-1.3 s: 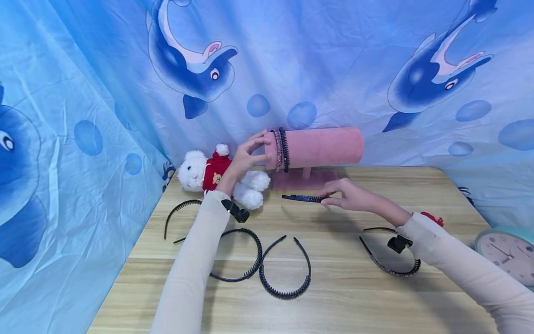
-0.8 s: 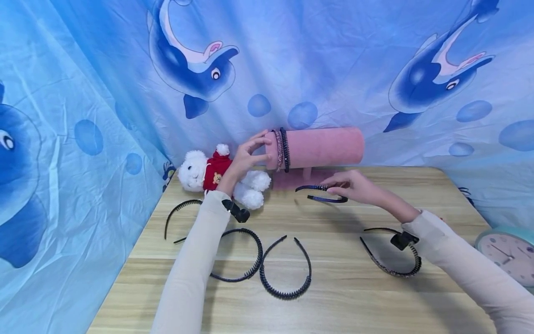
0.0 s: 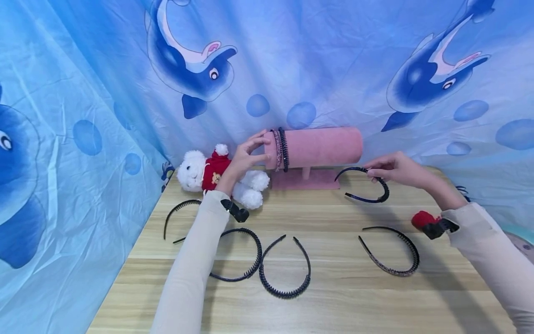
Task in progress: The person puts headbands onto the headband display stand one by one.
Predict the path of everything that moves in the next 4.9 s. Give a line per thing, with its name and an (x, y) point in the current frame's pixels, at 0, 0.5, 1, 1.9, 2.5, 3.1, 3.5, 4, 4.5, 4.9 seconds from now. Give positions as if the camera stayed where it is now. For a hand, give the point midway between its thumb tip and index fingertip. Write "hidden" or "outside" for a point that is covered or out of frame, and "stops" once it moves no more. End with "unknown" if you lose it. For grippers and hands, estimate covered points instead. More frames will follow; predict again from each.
black toothed headband: (369, 187) (386, 179) (386, 166) (369, 158) (366, 155) (366, 147) (362, 146) stops
right hand: (365, 171) (381, 162) (380, 149) (363, 137) (363, 146) (360, 136) (356, 136) (356, 143) stops

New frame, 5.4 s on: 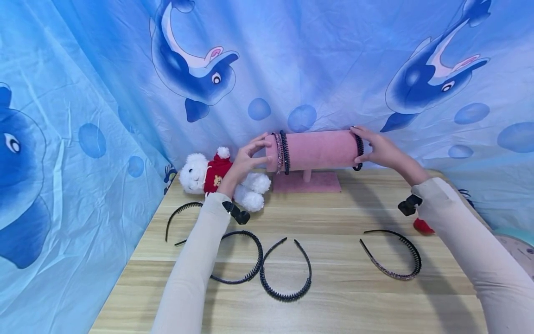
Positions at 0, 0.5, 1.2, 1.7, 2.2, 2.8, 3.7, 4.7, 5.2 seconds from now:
black toothed headband: (360, 148) (360, 149) (360, 149) (355, 149) (345, 149) (339, 149) (320, 150) (306, 150) (296, 151)
right hand: (350, 144) (350, 143) (351, 143) (348, 145) (340, 143) (332, 141) (313, 140) (299, 142) (289, 144)

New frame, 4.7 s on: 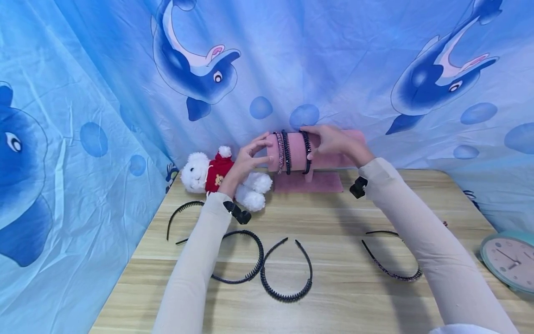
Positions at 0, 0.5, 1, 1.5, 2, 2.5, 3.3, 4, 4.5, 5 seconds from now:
black toothed headband: (308, 150) (298, 151) (294, 152) stops
black toothed headband with beads: (286, 276) (286, 276) (286, 276) (286, 276) (286, 276) (286, 276) (287, 273) (298, 260) (300, 253) (296, 244)
right hand: (301, 142) (291, 144) (287, 146) (286, 147) (289, 151) (293, 207) (306, 271) (317, 262) (316, 263) (312, 253)

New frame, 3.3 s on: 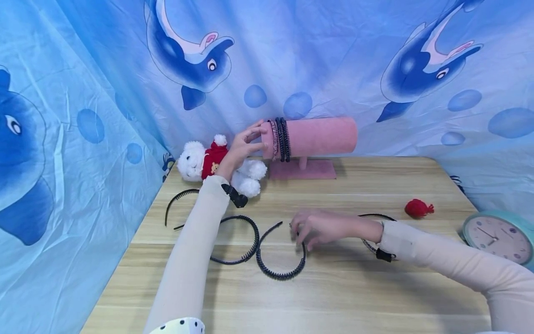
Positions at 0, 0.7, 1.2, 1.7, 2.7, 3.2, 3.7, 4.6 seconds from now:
black toothed headband with beads: (281, 255) (291, 243) (293, 237) (289, 228) (300, 203) (309, 194) (327, 179) (373, 162)
right hand: (298, 252) (309, 245) (309, 245) (305, 236) (310, 202) (321, 190) (341, 173) (389, 158)

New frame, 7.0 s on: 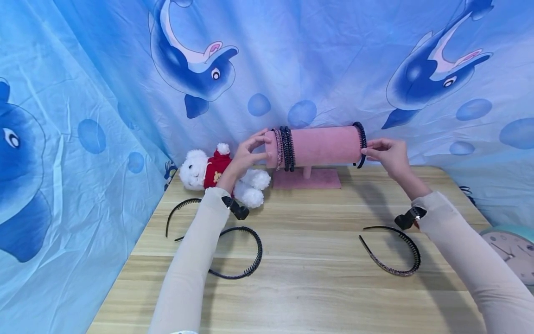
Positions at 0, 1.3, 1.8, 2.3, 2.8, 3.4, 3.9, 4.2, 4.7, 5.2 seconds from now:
black toothed headband with beads: (363, 142) (364, 143) (364, 143) (362, 143) (361, 144) (359, 143) (357, 143) (357, 143) (353, 144) (341, 144)
right hand: (362, 146) (361, 136) (358, 137) (357, 137) (355, 139) (353, 135) (354, 129) (352, 131) (349, 133) (338, 135)

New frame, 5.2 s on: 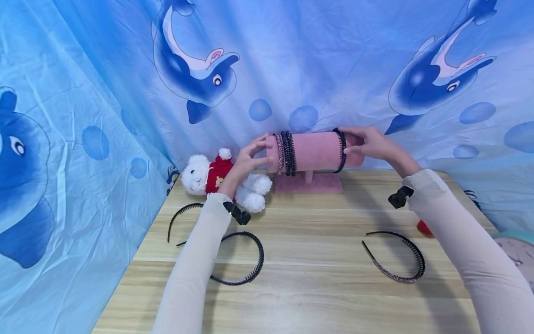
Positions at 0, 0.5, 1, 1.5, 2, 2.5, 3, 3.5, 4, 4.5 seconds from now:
black toothed headband with beads: (343, 148) (330, 149) (320, 150) (316, 150) (313, 151) (305, 152) (300, 152) stops
right hand: (340, 139) (326, 141) (315, 142) (312, 144) (309, 148) (301, 150) (295, 150) (294, 150) (310, 158) (345, 192)

